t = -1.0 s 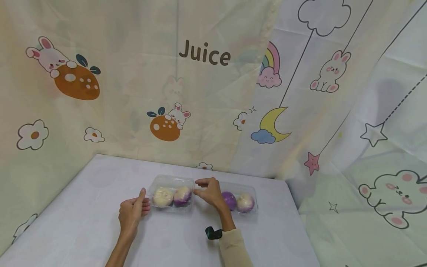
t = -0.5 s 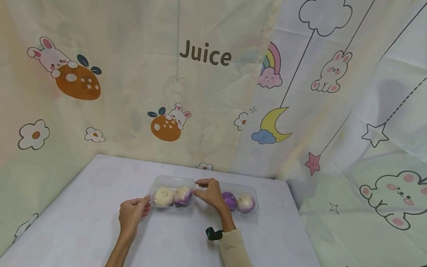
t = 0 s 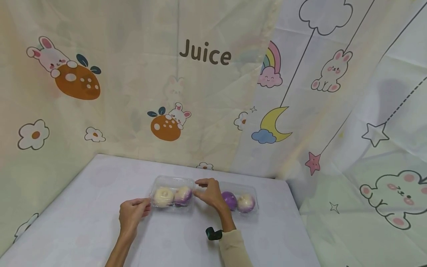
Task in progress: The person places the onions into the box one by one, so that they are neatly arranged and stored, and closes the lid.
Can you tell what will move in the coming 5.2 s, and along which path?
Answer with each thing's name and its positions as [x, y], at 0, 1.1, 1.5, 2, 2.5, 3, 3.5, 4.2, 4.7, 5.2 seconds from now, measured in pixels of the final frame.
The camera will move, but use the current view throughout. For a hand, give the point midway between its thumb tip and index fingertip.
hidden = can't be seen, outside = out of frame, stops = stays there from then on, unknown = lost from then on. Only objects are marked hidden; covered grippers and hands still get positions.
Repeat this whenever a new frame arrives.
right hand: [195, 189] [195, 189] [197, 186] [196, 194] [193, 203] [192, 203] [192, 203] [192, 204] [192, 204] [195, 201]

